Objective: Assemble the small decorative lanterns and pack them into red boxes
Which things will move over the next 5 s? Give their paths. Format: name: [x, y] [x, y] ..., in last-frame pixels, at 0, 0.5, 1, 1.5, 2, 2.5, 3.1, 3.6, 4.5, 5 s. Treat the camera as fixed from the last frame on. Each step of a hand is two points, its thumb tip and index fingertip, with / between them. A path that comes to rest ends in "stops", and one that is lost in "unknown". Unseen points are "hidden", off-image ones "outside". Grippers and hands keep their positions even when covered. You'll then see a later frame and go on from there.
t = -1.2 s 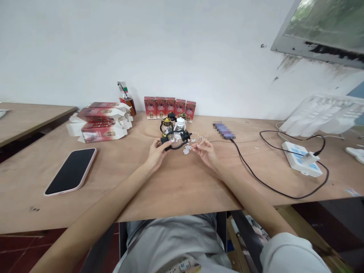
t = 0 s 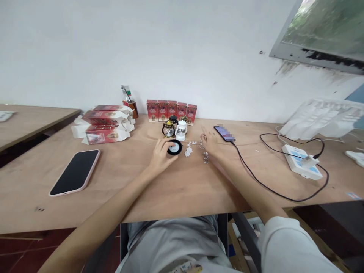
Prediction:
small white battery cover: hidden hidden hidden [189, 135] [178, 146] [177, 148] [169, 140] [165, 138] hidden hidden
left hand: [176, 153]/[175, 147] [175, 154]/[176, 148] [175, 153]/[176, 148] [176, 153]/[173, 138] [178, 153]/[175, 139] [179, 153]/[179, 142] [174, 145]/[172, 135] [171, 143]/[168, 135] [162, 138]/[162, 135] [164, 138]/[164, 135]
right hand: [202, 135]/[200, 128] [190, 143]/[190, 142] [188, 145]/[190, 145] [187, 132]/[187, 134] [180, 144]/[178, 144] [182, 144]/[178, 144] [196, 142]/[189, 148] [194, 144]/[187, 151] [192, 146]/[189, 154] [193, 145]/[189, 154]

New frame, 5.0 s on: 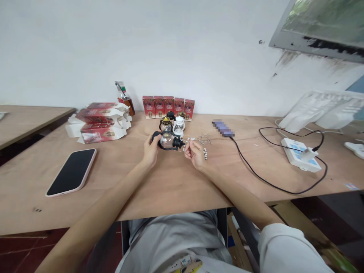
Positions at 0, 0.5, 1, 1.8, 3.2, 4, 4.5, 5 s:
black mini lantern: [168, 141] [169, 142] [169, 144] [180, 146] [171, 143] stops
red cardboard lantern box: [101, 114] [101, 114] [101, 114] [101, 114] [101, 114] [124, 134] [123, 125] [155, 111]
thin wire lantern handle: [184, 146] [183, 147] [183, 148] [193, 140] hidden hidden hidden hidden
left hand: [161, 135]/[161, 132] [162, 136]/[163, 133] [163, 137]/[164, 133] [179, 152]/[175, 143] [125, 130]/[122, 122] [136, 139]/[135, 126] [138, 139]/[129, 124] [164, 122]/[151, 107]
right hand: [190, 142]/[187, 150] [189, 141]/[188, 149] [187, 140]/[188, 149] [198, 133]/[200, 138] [175, 162]/[170, 162] [175, 163]/[168, 162] [172, 166]/[165, 159] [169, 116]/[164, 119]

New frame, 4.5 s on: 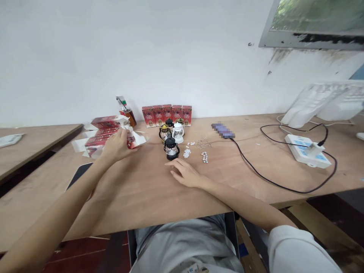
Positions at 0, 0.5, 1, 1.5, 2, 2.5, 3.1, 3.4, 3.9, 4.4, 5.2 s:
red cardboard lantern box: [124, 136] [150, 122] [168, 107] [164, 116] [163, 115] [165, 115] [168, 116] [162, 115] [159, 120] [162, 121] [163, 121]
left hand: [139, 148]/[130, 135] [162, 130]/[149, 117] [177, 120]/[174, 104] [182, 132]/[182, 110] [180, 129]/[180, 105] [179, 128]/[181, 110] [178, 124]/[179, 113] [173, 119]/[170, 106] [175, 122]/[168, 111] [175, 124]/[171, 112] [176, 124]/[174, 112]
right hand: [173, 172]/[166, 166] [166, 124]/[162, 128] [177, 111]/[175, 100] [183, 115]/[171, 109] [181, 110]/[173, 105] [183, 112]/[176, 109] [183, 108]/[182, 102] [180, 100]/[175, 102] [172, 115]/[173, 112] [175, 118]/[177, 110] [170, 119]/[172, 110]

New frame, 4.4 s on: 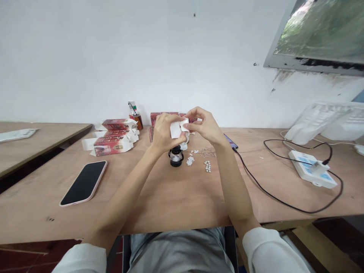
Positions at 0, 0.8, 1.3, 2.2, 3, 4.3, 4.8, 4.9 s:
black mini lantern: [176, 155] [176, 155] [176, 155] [176, 155] [176, 155] [176, 142] [183, 135] [185, 131]
red cardboard lantern box: [177, 129] [178, 129] [179, 131] [174, 134] [169, 128] [172, 158] [177, 160] [177, 160]
left hand: [183, 132]/[181, 120] [184, 132]/[184, 121] [187, 134]/[186, 123] [180, 146]/[174, 129] [169, 127]/[171, 109] [171, 144]/[173, 136] [173, 154]/[177, 141] [173, 154]/[176, 140]
right hand: [184, 126]/[187, 119] [180, 127]/[182, 118] [179, 131]/[188, 125] [184, 115]/[179, 120] [176, 123]/[170, 124] [186, 132]/[184, 123] [188, 121]/[188, 117] [189, 119]/[190, 115]

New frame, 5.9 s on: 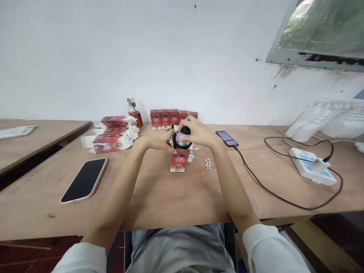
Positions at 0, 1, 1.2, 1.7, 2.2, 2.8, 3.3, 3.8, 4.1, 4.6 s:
black mini lantern: [183, 139] [180, 141] [181, 138] [180, 141] [180, 142] [182, 141] [181, 142] [181, 145] stops
left hand: [177, 153]/[174, 141] [176, 155]/[173, 146] [174, 154]/[172, 144] [176, 154]/[172, 147] [175, 153]/[172, 148] [176, 153]/[179, 136] [176, 154]/[177, 140] [177, 155]/[177, 140] [176, 154]/[177, 139] [180, 156]/[186, 132]
right hand: [181, 140]/[179, 133] [180, 146]/[177, 136] [181, 134]/[176, 131] [181, 145]/[178, 140] [182, 149]/[177, 139] [183, 147]/[180, 137] [183, 146]/[177, 140] [183, 148]/[180, 141] [185, 138]/[179, 139] [189, 134]/[186, 124]

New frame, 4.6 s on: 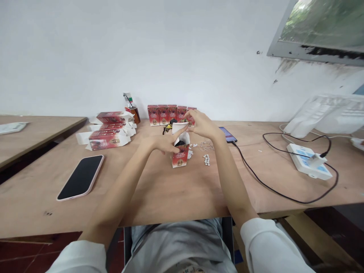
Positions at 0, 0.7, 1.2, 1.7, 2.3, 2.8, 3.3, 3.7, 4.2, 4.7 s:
red cardboard lantern box: [180, 153] [180, 153] [179, 152] [178, 153] [177, 153] [177, 153] [177, 154] [177, 152] [207, 110] [201, 119]
left hand: [179, 152]/[185, 128] [177, 154]/[183, 135] [178, 157]/[180, 151] [175, 141]/[175, 135] [175, 142]/[174, 140] [173, 144]/[171, 141] [174, 150]/[172, 140] [174, 147]/[170, 141] [160, 136]/[160, 130] [154, 136]/[152, 129]
right hand: [187, 129]/[184, 119] [181, 130]/[179, 133] [178, 138]/[179, 139] [179, 141]/[177, 137] [177, 143]/[177, 138] [177, 149]/[181, 145] [179, 155]/[175, 143] [180, 153]/[175, 139] [207, 117]/[212, 102] [201, 123]/[201, 113]

